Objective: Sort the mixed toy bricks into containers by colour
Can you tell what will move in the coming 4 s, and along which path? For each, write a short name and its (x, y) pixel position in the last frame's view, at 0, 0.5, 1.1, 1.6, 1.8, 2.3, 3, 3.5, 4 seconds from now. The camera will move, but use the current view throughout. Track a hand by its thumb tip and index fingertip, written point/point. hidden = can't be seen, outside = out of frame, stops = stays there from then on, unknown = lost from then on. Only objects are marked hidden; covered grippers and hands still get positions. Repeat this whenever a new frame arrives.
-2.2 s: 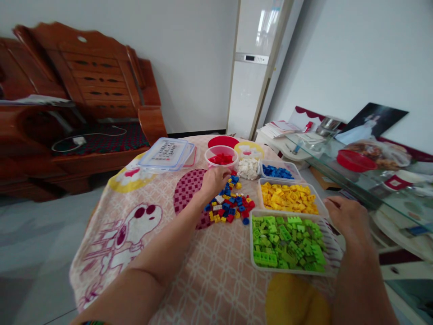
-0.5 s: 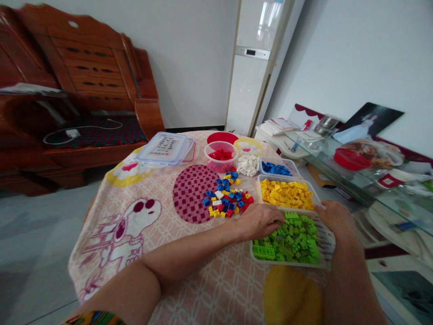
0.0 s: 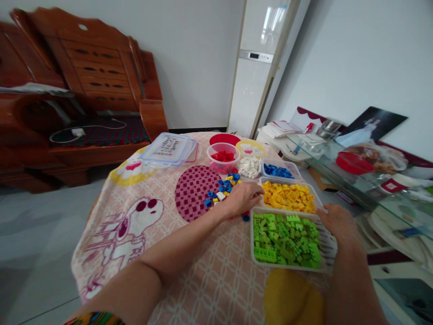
yellow toy brick: (230, 178) (230, 178) (230, 178) (230, 178) (230, 178) (229, 179) (268, 193) hidden hidden
left hand: (258, 197)/(263, 196) (241, 188)/(244, 189) (266, 205)/(276, 204) (256, 193)/(265, 191) (235, 178)/(239, 176) (230, 180)/(230, 181) (263, 202)/(270, 201) (249, 188)/(253, 186) (236, 188)/(238, 189)

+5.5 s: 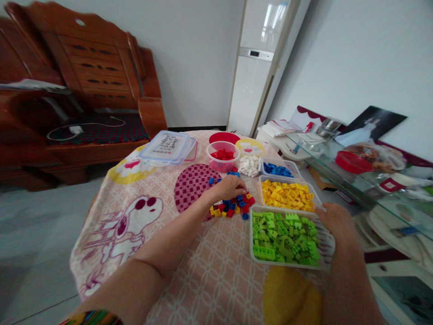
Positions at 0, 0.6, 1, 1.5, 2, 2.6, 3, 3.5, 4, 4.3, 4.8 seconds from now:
yellow toy brick: hidden hidden hidden (230, 179) (246, 180) hidden hidden hidden hidden hidden hidden
left hand: (243, 192)/(245, 195) (228, 179)/(234, 174) (230, 181)/(234, 181) (227, 182)/(231, 183) (245, 182)/(248, 180) (251, 190)/(261, 183) (224, 175)/(226, 176) (225, 178)/(228, 176) (228, 180)/(233, 178) (231, 180)/(235, 180) (249, 187)/(257, 183)

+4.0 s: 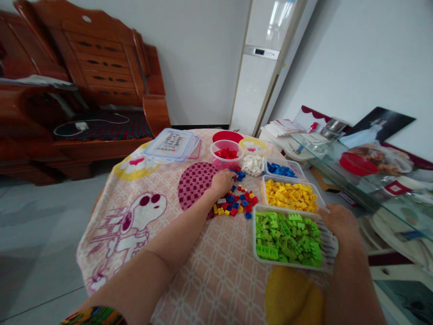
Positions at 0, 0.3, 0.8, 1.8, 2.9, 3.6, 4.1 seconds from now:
left hand: (232, 179)/(236, 177) (234, 179)/(238, 179) (253, 186)/(261, 183) (238, 185)/(241, 187) (249, 185)/(252, 185) (250, 188)/(257, 188) (251, 197)/(252, 196)

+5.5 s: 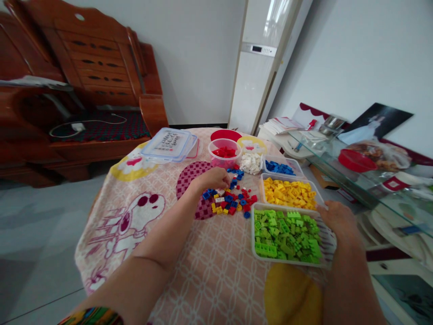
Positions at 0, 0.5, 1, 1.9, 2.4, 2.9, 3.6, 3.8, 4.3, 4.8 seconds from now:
yellow toy brick: hidden (231, 185) (231, 184) (266, 185) hidden hidden hidden hidden hidden hidden
yellow toy brick: hidden hidden hidden hidden hidden (224, 187) (271, 190) hidden hidden hidden
left hand: (225, 187)/(227, 191) (224, 185)/(229, 186) (226, 186)/(231, 187) (261, 195)/(267, 189) (225, 180)/(227, 182) (222, 184)/(225, 183) (265, 197)/(272, 194) (257, 193)/(265, 190) (231, 207)/(240, 202) (235, 193)/(240, 196)

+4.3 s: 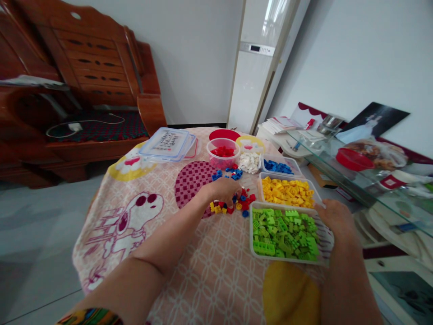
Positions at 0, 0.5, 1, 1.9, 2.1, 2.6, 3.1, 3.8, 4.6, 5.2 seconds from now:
left hand: (230, 207)/(238, 201) (234, 193)/(238, 195) (239, 193)/(241, 194) (242, 195)/(243, 197) (239, 209)/(239, 205) (240, 204)/(242, 201) (265, 196)/(269, 188) (229, 215)/(229, 187) (243, 189)/(243, 174) (235, 190)/(236, 191)

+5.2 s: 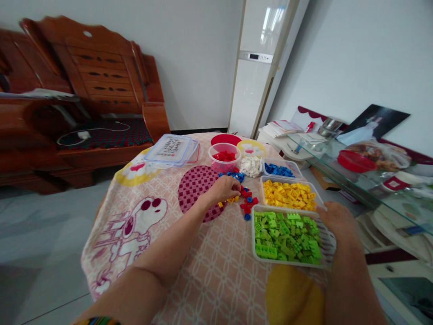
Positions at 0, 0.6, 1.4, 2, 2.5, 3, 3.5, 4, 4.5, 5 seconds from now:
yellow toy brick: hidden hidden (222, 193) (223, 192) (223, 191) (260, 187) hidden hidden hidden hidden
yellow toy brick: (229, 200) (229, 200) (229, 200) (229, 200) (229, 200) (229, 200) (229, 200) (229, 202) (239, 199) (267, 191)
left hand: (237, 194)/(238, 194) (247, 191)/(247, 189) (226, 181)/(228, 182) (220, 193)/(224, 195) (222, 191)/(224, 194) (259, 191)/(259, 188) (238, 185)/(240, 185) (229, 201)/(232, 202) (236, 202)/(239, 203) (264, 199)/(268, 194)

